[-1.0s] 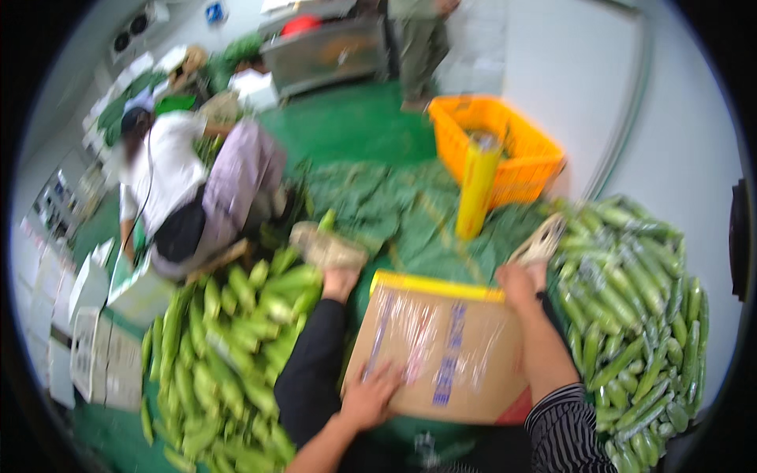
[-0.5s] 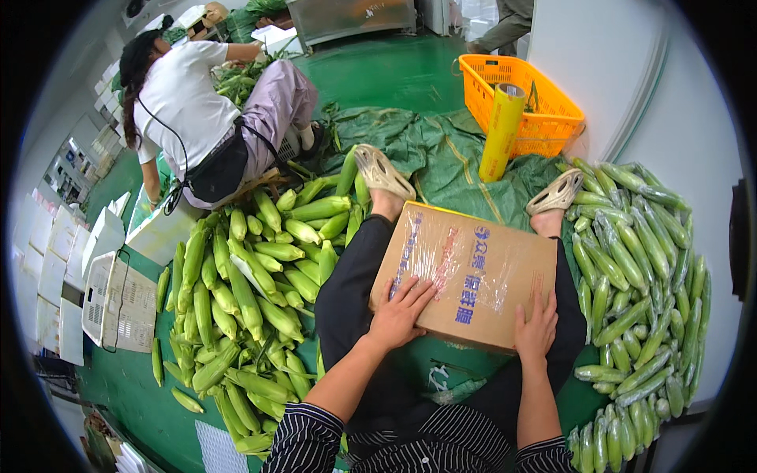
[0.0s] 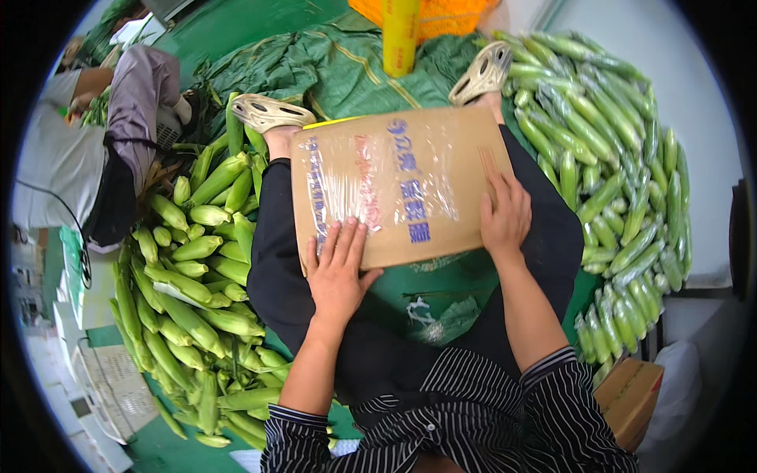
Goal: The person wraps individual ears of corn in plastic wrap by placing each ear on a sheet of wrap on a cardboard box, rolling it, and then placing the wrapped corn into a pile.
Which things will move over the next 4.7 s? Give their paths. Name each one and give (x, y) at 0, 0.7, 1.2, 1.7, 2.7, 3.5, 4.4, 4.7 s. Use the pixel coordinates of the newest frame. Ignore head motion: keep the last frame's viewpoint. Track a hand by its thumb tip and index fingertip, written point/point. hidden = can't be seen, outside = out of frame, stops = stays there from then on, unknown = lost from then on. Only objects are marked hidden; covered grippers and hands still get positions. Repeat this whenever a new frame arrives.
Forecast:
ear of corn in green husk: hidden hidden (246, 257) (308, 192) (391, 172) (400, 135) (456, 364) (422, 369)
left hand: (381, 273)/(365, 226) (389, 258)/(360, 216) (241, 242)/(225, 246) (313, 223)/(281, 188) (366, 210)/(353, 203) (381, 127)/(380, 105) (420, 383)/(426, 358) (382, 376)/(379, 350)
right hand: (489, 198)/(497, 177) (459, 173)/(453, 171) (474, 229)/(471, 212) (474, 221)/(467, 214) (433, 200)/(432, 158) (397, 159)/(397, 123) (379, 221)/(365, 185) (448, 371)/(433, 356)

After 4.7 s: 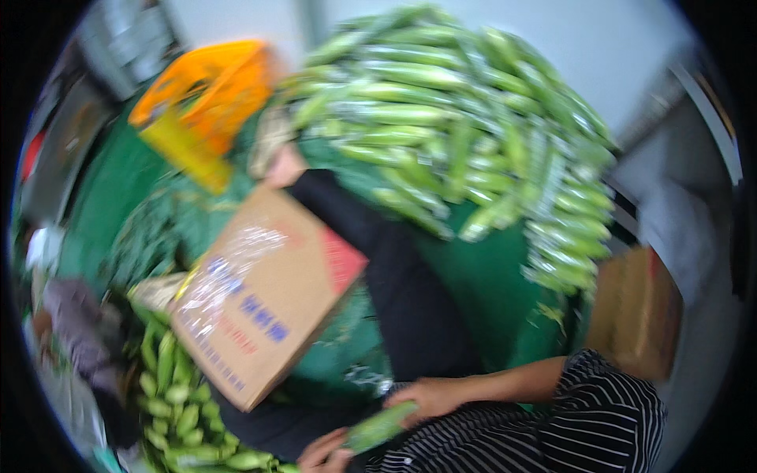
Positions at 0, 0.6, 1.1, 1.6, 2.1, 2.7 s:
cardboard box: (265, 293) (265, 293) (259, 290) (274, 294) (301, 297) (316, 311)
ear of corn in green husk: (381, 427) (563, 208) hidden hidden hidden hidden
yellow roll of plastic wrap: (187, 283) (187, 283) (187, 283) (187, 283) (197, 247) (221, 265)
left hand: (348, 450)/(335, 432) (323, 384)/(319, 379) (206, 417)/(187, 400) (192, 392)/(179, 379) (194, 309)/(202, 305) (210, 315)/(216, 309)
right hand: (403, 418)/(390, 408) (564, 198)/(563, 196) (312, 228)/(304, 213) (299, 227)/(299, 212) (273, 205)/(273, 193) (290, 174)/(287, 182)

